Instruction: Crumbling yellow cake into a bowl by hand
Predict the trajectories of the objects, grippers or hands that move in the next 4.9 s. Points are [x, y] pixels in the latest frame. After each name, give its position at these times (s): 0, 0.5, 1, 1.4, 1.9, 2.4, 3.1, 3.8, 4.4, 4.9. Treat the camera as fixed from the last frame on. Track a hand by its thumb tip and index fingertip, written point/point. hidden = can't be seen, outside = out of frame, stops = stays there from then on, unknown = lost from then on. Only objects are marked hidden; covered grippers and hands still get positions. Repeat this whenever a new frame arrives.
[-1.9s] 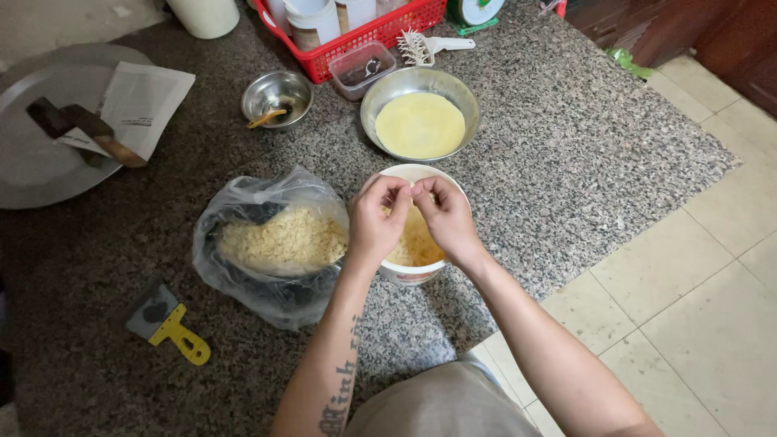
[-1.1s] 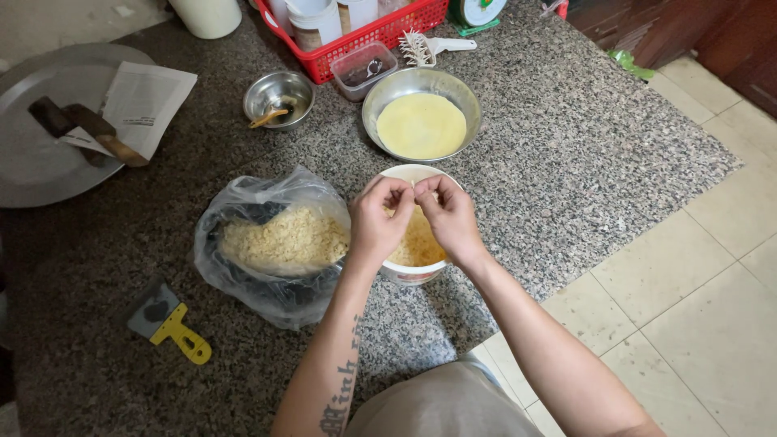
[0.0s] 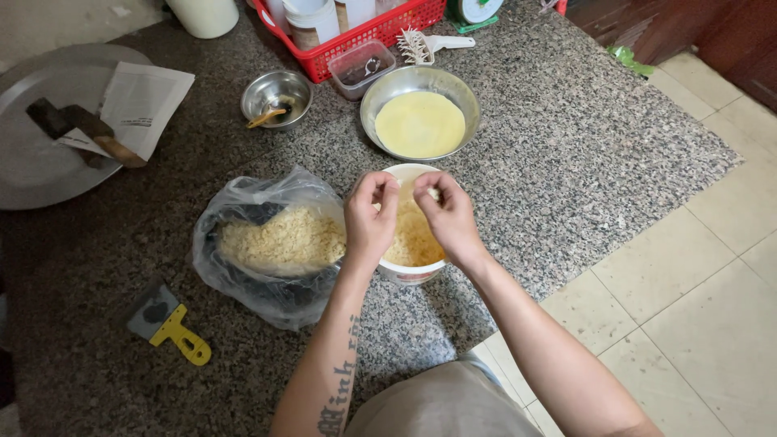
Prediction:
left hand: [391, 183]/[393, 185] [404, 192]/[402, 195] [395, 189]/[391, 191] [414, 196]/[416, 192] [416, 194]/[414, 190] [388, 182]/[394, 181] [398, 185]/[399, 182] [390, 186]/[391, 188] [404, 191]/[402, 195] [401, 189]/[399, 191]

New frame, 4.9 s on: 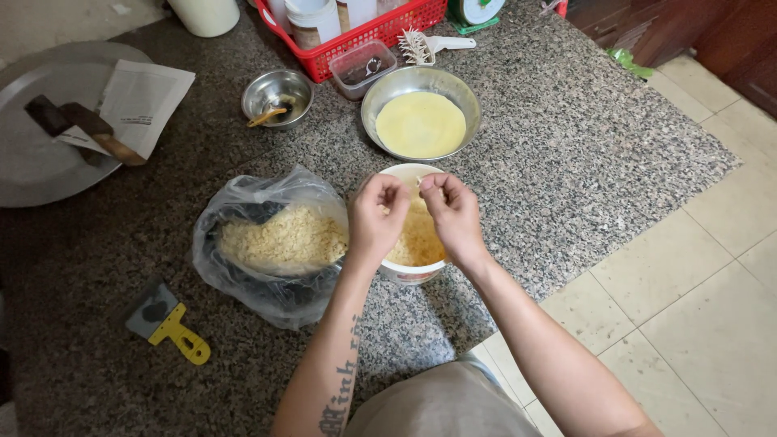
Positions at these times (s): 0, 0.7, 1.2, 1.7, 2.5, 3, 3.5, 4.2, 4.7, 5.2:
right hand: [424, 180]/[419, 183] [415, 188]/[413, 190] [437, 176]/[428, 184] [417, 190]/[414, 191] [418, 198]/[428, 172] [424, 191]/[411, 174] [427, 190]/[411, 178] [415, 187]/[411, 182] [419, 186]/[413, 185] [422, 185]/[415, 187]

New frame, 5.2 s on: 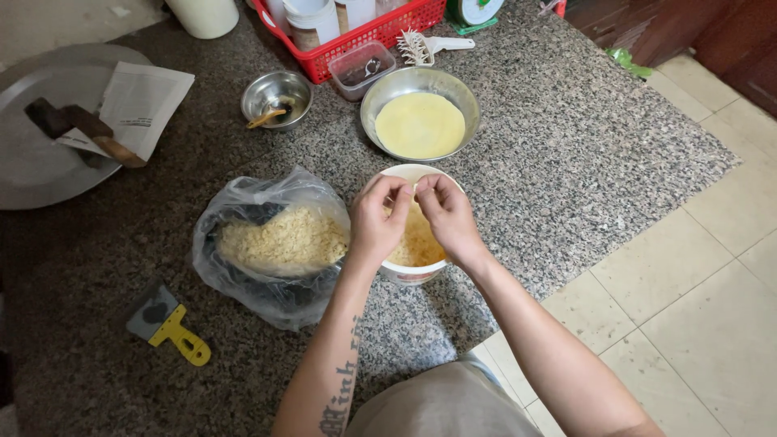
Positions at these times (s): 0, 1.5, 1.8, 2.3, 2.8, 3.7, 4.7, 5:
left hand: [408, 187]/[408, 189] [380, 181]/[383, 182] [411, 189]/[408, 189] [397, 186]/[399, 190] [395, 182]/[396, 185] [400, 183]/[404, 185] [392, 182]/[395, 187] [399, 183]/[400, 184]
right hand: [423, 185]/[415, 187] [438, 175]/[431, 183] [417, 185]/[415, 185] [423, 180]/[416, 183] [424, 181]/[419, 186] [428, 193]/[417, 173] [424, 181]/[416, 187] [424, 182]/[416, 190]

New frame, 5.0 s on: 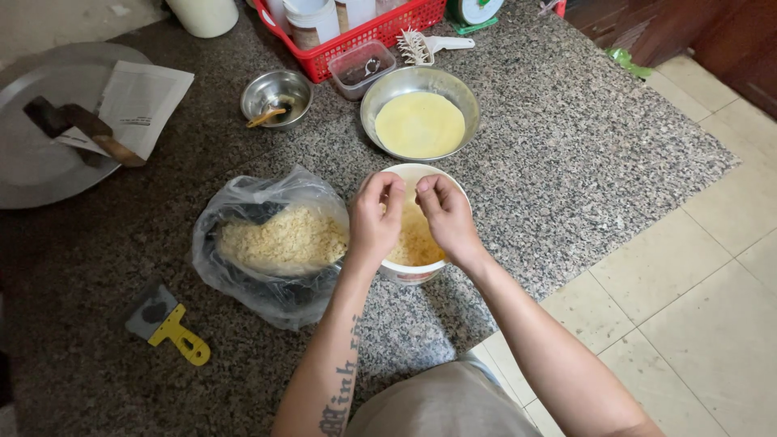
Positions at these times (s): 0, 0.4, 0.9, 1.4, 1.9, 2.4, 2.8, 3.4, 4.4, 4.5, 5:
right hand: [424, 182]/[416, 190] [423, 194]/[428, 170] [427, 196]/[416, 170] [427, 183]/[417, 187] [423, 184]/[416, 187] [413, 186]/[411, 184] [414, 192]/[410, 190] [423, 184]/[416, 188] [418, 185]/[412, 189] [415, 188]/[410, 189] [422, 181]/[417, 184]

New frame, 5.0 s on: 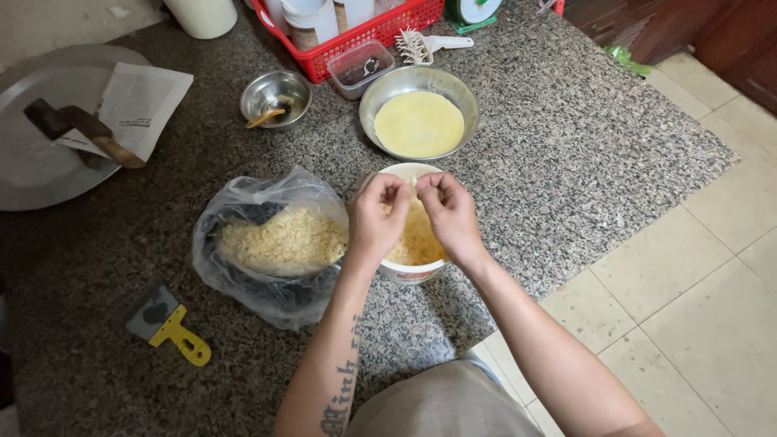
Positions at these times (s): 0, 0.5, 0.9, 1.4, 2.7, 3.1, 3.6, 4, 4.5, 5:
left hand: [405, 186]/[402, 190] [386, 182]/[388, 185] [405, 189]/[403, 188] [400, 187]/[400, 193] [398, 187]/[397, 188] [392, 185]/[387, 186] [410, 192]/[411, 188] [399, 183]/[404, 182] [402, 183]/[402, 183] [393, 186]/[391, 181]
right hand: [421, 181]/[417, 184] [425, 181]/[419, 186] [415, 186]/[411, 187] [421, 181]/[415, 185] [415, 188]/[411, 190] [410, 196]/[419, 180] [422, 190]/[412, 173] [414, 188]/[408, 182] [419, 183]/[414, 185] [418, 199]/[417, 171]

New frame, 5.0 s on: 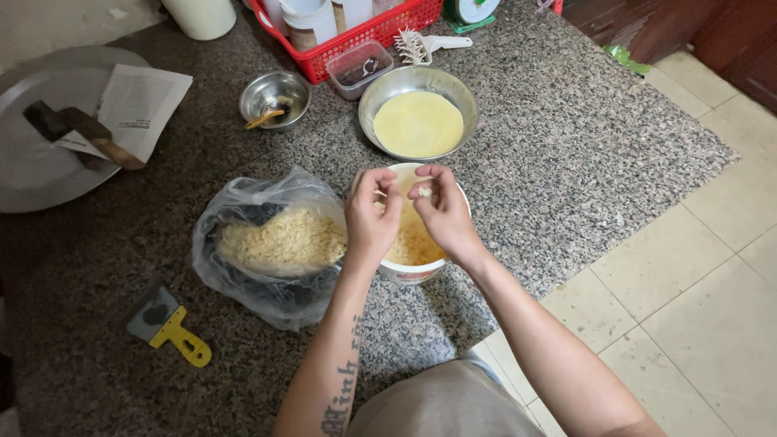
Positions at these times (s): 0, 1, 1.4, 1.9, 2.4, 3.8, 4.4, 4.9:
left hand: [394, 186]/[392, 181] [407, 187]/[407, 188] [405, 187]/[406, 187] [391, 181]/[395, 182] [398, 186]/[401, 188] [404, 186]/[404, 189] [401, 186]/[402, 188] [388, 183]/[389, 185]
right hand: [419, 199]/[417, 171] [426, 194]/[412, 173] [418, 187]/[410, 183] [426, 179]/[418, 185] [425, 179]/[419, 181] [421, 181]/[413, 185] [416, 184]/[406, 194] [425, 180]/[414, 188]

